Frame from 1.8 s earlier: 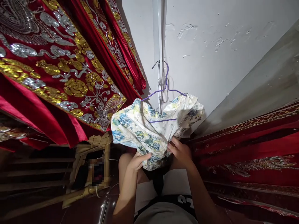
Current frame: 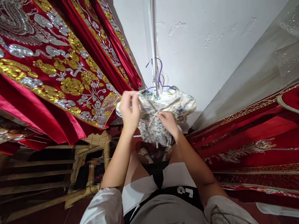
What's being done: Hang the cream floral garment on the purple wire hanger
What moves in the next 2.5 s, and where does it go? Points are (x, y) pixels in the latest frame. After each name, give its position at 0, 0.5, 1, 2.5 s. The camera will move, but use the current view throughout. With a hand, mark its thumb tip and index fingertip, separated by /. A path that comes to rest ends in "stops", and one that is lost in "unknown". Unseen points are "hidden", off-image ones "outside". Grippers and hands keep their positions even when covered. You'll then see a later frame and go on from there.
cream floral garment: (156, 113) (160, 121) (163, 146) (152, 125)
purple wire hanger: (159, 91) (159, 91) (159, 91) (168, 96)
left hand: (135, 95)/(138, 98) (130, 122)/(133, 119) (165, 138)/(163, 138) (124, 113)/(130, 110)
right hand: (158, 115)/(159, 121) (161, 132)/(161, 138) (163, 126)/(162, 136) (177, 116)/(173, 116)

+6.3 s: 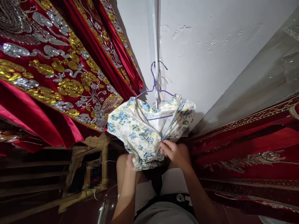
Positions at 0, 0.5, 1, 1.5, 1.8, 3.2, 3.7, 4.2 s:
cream floral garment: (150, 131) (154, 119) (157, 114) (158, 113) (155, 121) (154, 117) (159, 132) (158, 159)
right hand: (160, 144)/(162, 151) (155, 144)/(154, 150) (154, 126)/(153, 131) (153, 128)/(152, 133) (159, 107)/(158, 113) (161, 128)/(161, 133) (164, 145)/(165, 151) (158, 139)/(153, 144)

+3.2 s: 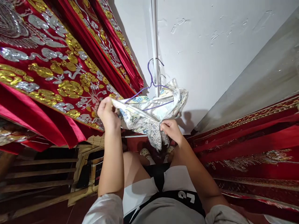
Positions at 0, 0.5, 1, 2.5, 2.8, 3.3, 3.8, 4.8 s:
cream floral garment: (154, 116) (160, 130) (159, 157) (155, 132) (160, 132) (162, 123) (155, 125) (138, 156)
purple wire hanger: (152, 95) (152, 95) (152, 95) (168, 102) (165, 102) (155, 89) (153, 93) (145, 138)
left hand: (110, 97)/(112, 100) (138, 129)/(138, 131) (164, 147)/(167, 146) (132, 106)/(136, 102) (137, 109)/(139, 110) unknown
right hand: (161, 126)/(161, 132) (165, 144)/(166, 149) (158, 138)/(154, 143) (176, 124)/(171, 121) (188, 118)/(186, 105) (196, 91)/(190, 101) (204, 101)/(190, 103) (183, 121)/(183, 128)

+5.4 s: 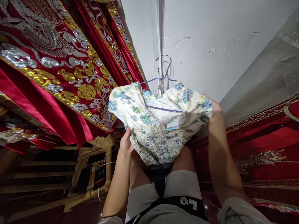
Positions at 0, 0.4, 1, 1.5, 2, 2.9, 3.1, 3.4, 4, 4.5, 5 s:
cream floral garment: (158, 124) (156, 130) (154, 128) (154, 128) (152, 127) (162, 123) (162, 121) (164, 120) (165, 122) (166, 142) (164, 145)
left hand: (128, 125)/(137, 123) (140, 142)/(140, 135) (154, 146)/(149, 138) (155, 147)/(152, 140) (153, 146)/(141, 137) (162, 148)/(163, 152) (159, 133)/(160, 129) (167, 111)/(168, 111) (135, 122)/(136, 122) (163, 143)/(164, 145) (158, 155)/(157, 157)
right hand: (201, 94)/(198, 96) (195, 109)/(192, 113) (161, 138)/(165, 146) (164, 143)/(164, 148) (163, 144)/(165, 152) (165, 98)/(164, 106) (164, 109)/(164, 117) (167, 111)/(166, 118) (163, 139)/(163, 145) (167, 129)/(159, 139) (168, 123)/(168, 121)

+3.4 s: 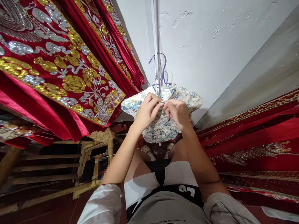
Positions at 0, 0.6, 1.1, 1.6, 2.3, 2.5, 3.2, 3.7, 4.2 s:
cream floral garment: (161, 113) (164, 115) (164, 136) (162, 138) (162, 140) (158, 130) (155, 128) (161, 128) (168, 128)
purple wire hanger: (162, 85) (162, 85) (162, 85) (162, 85) (162, 85) (162, 85) (170, 97) (172, 99) (171, 95)
left hand: (164, 103)/(165, 103) (133, 115)/(134, 115) (161, 136)/(162, 138) (156, 148)/(155, 149) (134, 146)/(134, 142) (132, 133)/(133, 130) (122, 108)/(123, 102) (128, 100)/(132, 97) (142, 99)/(145, 101)
right hand: (164, 103)/(163, 111) (161, 132)/(162, 138) (165, 122)/(158, 132) (166, 116)/(166, 114) (171, 123)/(169, 119) (167, 107)/(164, 94) (174, 124)/(174, 116) (177, 121)/(173, 116) (195, 113)/(199, 95)

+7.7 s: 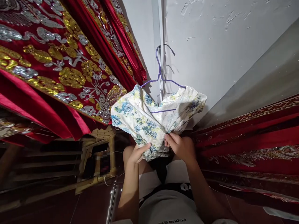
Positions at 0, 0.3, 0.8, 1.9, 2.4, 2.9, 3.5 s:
cream floral garment: (154, 121) (152, 120) (163, 113) (163, 108) (164, 114) (169, 139) (160, 133)
left hand: (151, 144)/(151, 135) (153, 138)/(148, 132) (165, 138)/(165, 141) (130, 87)/(133, 88) (134, 121)/(135, 118) (166, 133)/(167, 134) (147, 142)/(147, 145)
right hand: (164, 136)/(167, 145) (165, 136)/(167, 142) (166, 137)/(167, 143) (165, 115)/(165, 121) (166, 132)/(167, 138) (169, 123)/(162, 132) (170, 104)/(168, 89)

